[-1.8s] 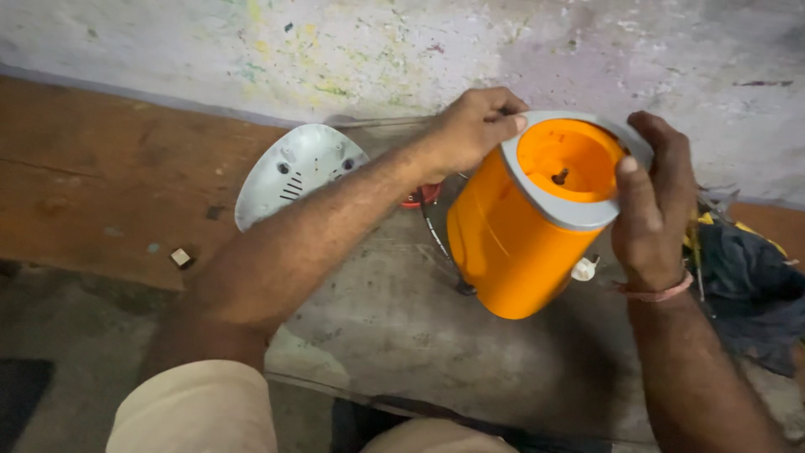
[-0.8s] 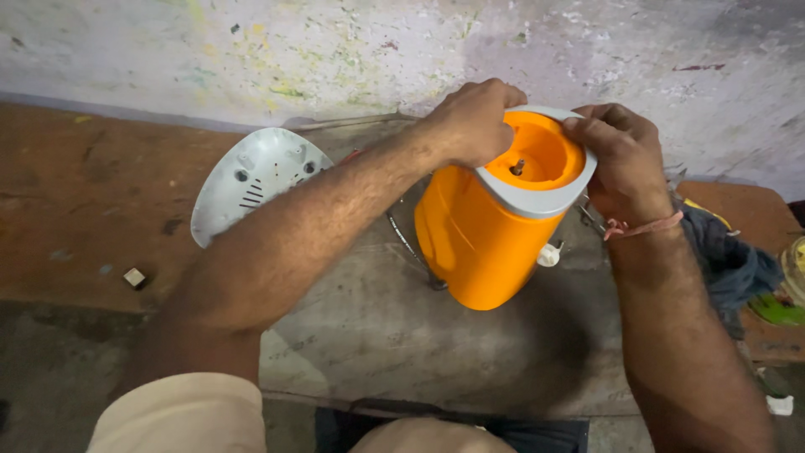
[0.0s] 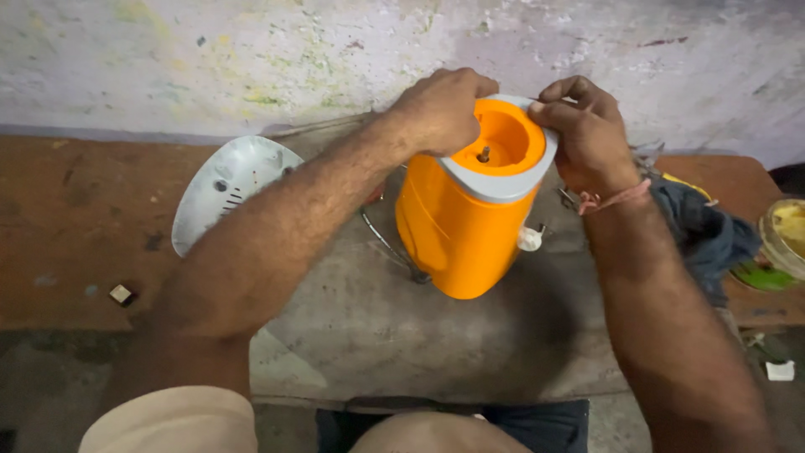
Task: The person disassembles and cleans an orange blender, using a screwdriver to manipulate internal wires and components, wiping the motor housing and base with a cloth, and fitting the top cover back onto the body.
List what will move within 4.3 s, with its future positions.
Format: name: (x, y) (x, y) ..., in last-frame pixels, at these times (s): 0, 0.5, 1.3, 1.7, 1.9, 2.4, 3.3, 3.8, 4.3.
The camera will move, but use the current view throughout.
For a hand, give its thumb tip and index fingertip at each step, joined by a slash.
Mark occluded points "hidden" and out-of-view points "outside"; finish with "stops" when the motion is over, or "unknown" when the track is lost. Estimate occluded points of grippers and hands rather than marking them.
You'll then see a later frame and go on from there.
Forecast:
orange blender body with grey rim: (473, 201) (467, 195) (467, 196) (469, 192) (471, 192) (473, 194) (465, 196) (468, 194) (480, 182)
left hand: (471, 121)/(491, 103) (462, 114)/(489, 87) (459, 121)/(486, 87) (444, 104)/(451, 72) (429, 103)/(441, 92) (424, 108)/(438, 95) (440, 98)/(452, 94) (424, 118)/(435, 99) (428, 111)/(441, 96)
right hand: (541, 105)/(547, 95) (546, 126)/(536, 96) (459, 222)/(489, 186) (518, 192)/(530, 135) (547, 145)/(531, 106) (549, 157)/(531, 115) (488, 138)/(483, 91) (477, 135)/(455, 92) (585, 125)/(619, 86)

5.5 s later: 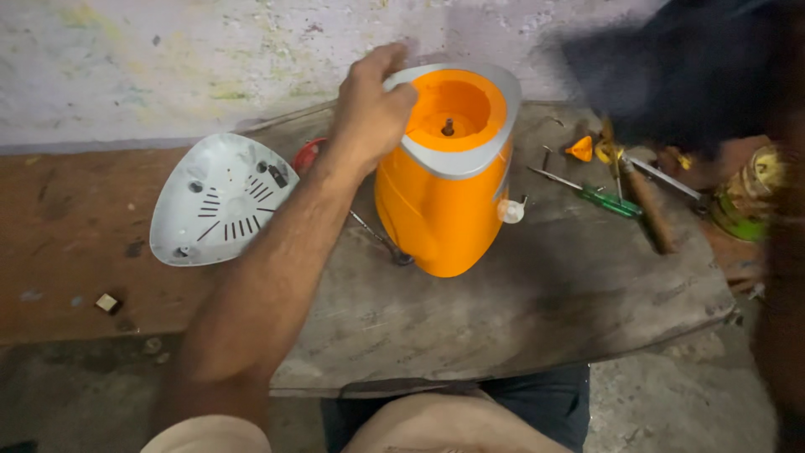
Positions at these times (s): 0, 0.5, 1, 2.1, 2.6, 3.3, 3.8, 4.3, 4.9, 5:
orange blender body with grey rim: (447, 174) (434, 175) (436, 175) (459, 102) (459, 102) (444, 180) (450, 177) (444, 173) (454, 167) (453, 179)
dark blue-grey cloth: hidden (456, 78) (467, 64) (472, 195) (300, 177) (374, 166) (411, 180) (365, 176) (411, 157) (395, 181)
left hand: (407, 87)/(400, 49) (418, 88)/(413, 61) (419, 81)/(413, 60) (362, 94)/(345, 47) (281, 121)/(257, 79) (438, 74)/(422, 42) (405, 196)/(408, 150) (403, 83)/(378, 80) (462, 197)/(445, 142) (413, 156)/(400, 113)

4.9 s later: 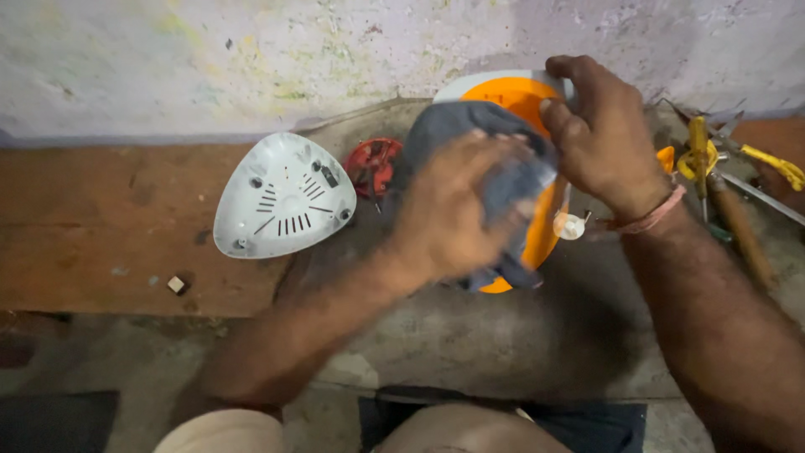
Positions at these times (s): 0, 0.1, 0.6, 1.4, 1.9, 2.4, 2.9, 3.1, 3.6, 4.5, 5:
orange blender body with grey rim: (522, 176) (520, 189) (524, 186) (502, 183) (506, 181) (508, 184) (503, 171) (489, 187) (489, 187) (488, 178) (489, 176)
dark blue-grey cloth: (484, 176) (460, 197) (476, 186) (418, 192) (459, 226) (430, 209) (459, 218) (488, 248) (631, 194) (551, 133) (549, 98)
left hand: (528, 209)/(515, 150) (480, 163)/(470, 118) (501, 154)/(470, 102) (477, 58)/(471, 69) (496, 219)/(484, 204) (453, 52)/(473, 68) (493, 225)/(487, 203) (507, 260)/(516, 221) (500, 142)/(497, 98) (487, 98)/(488, 61) (480, 89)/(480, 55)
right hand: (554, 107)/(557, 66) (554, 106)/(558, 64) (557, 102)/(561, 63) (559, 103)/(559, 63) (560, 104)/(561, 66) (561, 101)/(561, 62) (557, 87)/(562, 52) (584, 142)/(610, 90) (686, 93)/(717, 42) (560, 151)/(570, 106) (567, 120)/(589, 71)

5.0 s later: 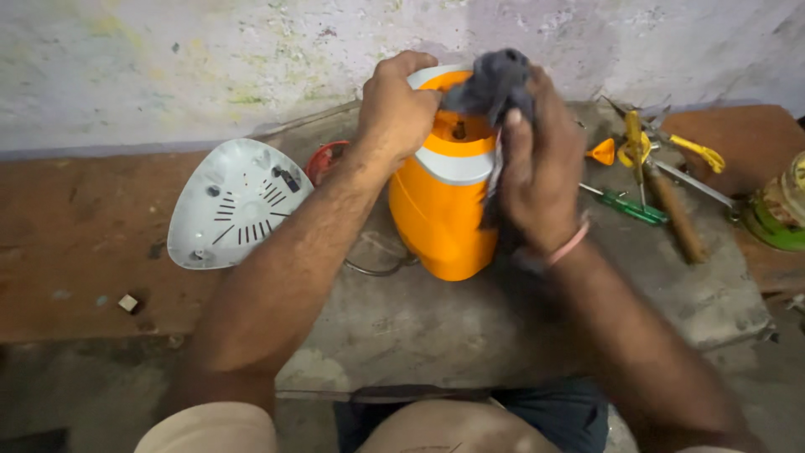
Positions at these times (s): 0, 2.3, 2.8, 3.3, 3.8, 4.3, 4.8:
orange blender body with grey rim: (447, 177) (440, 132) (412, 124) (411, 144) (410, 129) stops
dark blue-grey cloth: (497, 101) (702, 173) (665, 169) stops
small white round coupler: (530, 220) (530, 220) (547, 222) (554, 193) (534, 158) (529, 153) (521, 146)
green-handled screwdriver: (623, 205) (623, 205) (623, 205) (623, 205) (623, 205) (607, 183) (592, 163)
left hand: (432, 95)/(429, 62) (429, 62)/(415, 53) (409, 53)/(388, 40) (480, 86)/(451, 77) (537, 166)/(537, 137) (525, 164)/(532, 132) (518, 160)/(524, 126)
right hand: (514, 121)/(530, 74) (761, 93)/(795, 64) (541, 232)/(552, 205) (574, 186)/(553, 193) (594, 189)/(595, 183) (621, 152)/(621, 145) (604, 129)/(590, 99)

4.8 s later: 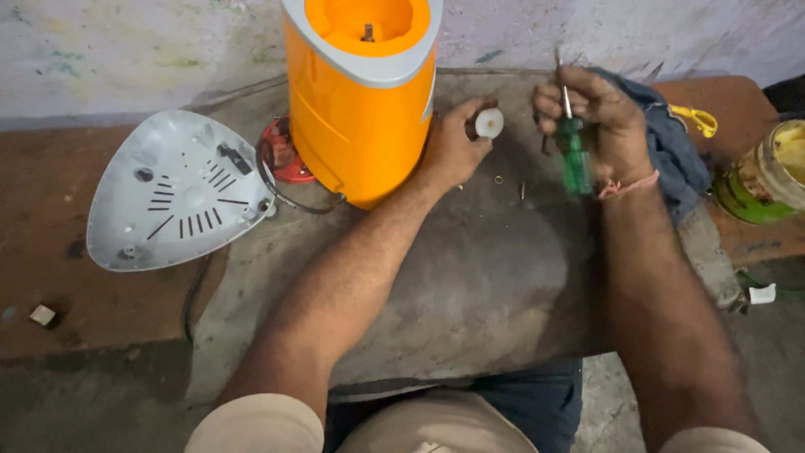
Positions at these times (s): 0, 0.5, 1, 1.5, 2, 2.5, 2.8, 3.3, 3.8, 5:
green-handled screwdriver: (571, 141) (621, 101) (587, 98) (573, 97) (595, 91) (605, 85) (558, 149) (564, 130) (599, 114) (572, 157)
left hand: (487, 140)/(493, 101) (486, 139)/(483, 99) (490, 136)/(483, 105) (492, 136)/(482, 111) (493, 134)/(486, 113) (492, 134)/(486, 115) (496, 130)/(487, 111) (493, 127)/(484, 111) (498, 138)/(486, 116) (487, 123)/(483, 94)
right hand: (579, 104)/(564, 71) (571, 103)/(555, 72) (530, 107)/(518, 108) (516, 111)/(510, 108) (509, 111)/(515, 115) (512, 105)/(516, 108) (502, 132)/(501, 127) (501, 124)/(501, 120) (515, 110)/(512, 109) (510, 137)/(512, 130)

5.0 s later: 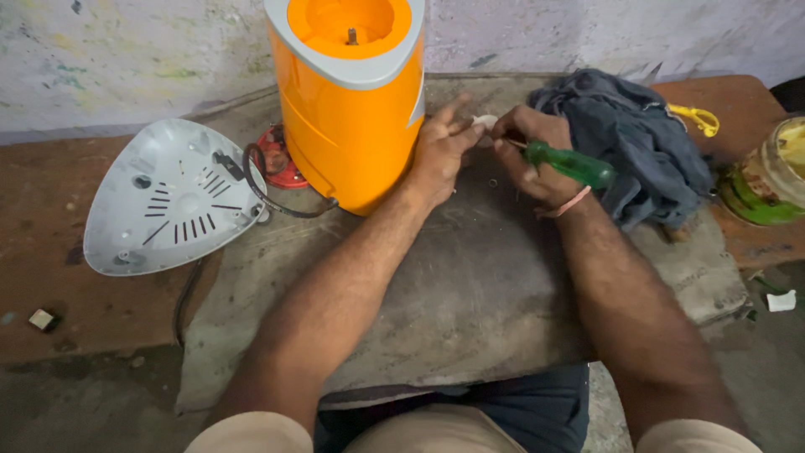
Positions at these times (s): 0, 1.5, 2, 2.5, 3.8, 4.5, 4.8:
small white round coupler: (484, 122) (480, 126) (475, 123) (488, 123) hidden (477, 96) (481, 91)
green-handled screwdriver: (562, 161) (538, 144) (526, 148) (578, 115) (512, 28) (544, 77) (593, 71)
left hand: (479, 129)/(476, 100) (482, 140)/(480, 115) (480, 135)/(472, 116) (482, 130)/(480, 129) (478, 119)/(468, 98) (480, 102)/(477, 89) (486, 100)/(475, 88)
right hand: (500, 142)/(502, 135) (502, 137)/(503, 129) (494, 134)/(496, 132) (504, 127)/(507, 127) (484, 81)/(492, 73) (497, 95)/(505, 95) (510, 91)/(513, 98)

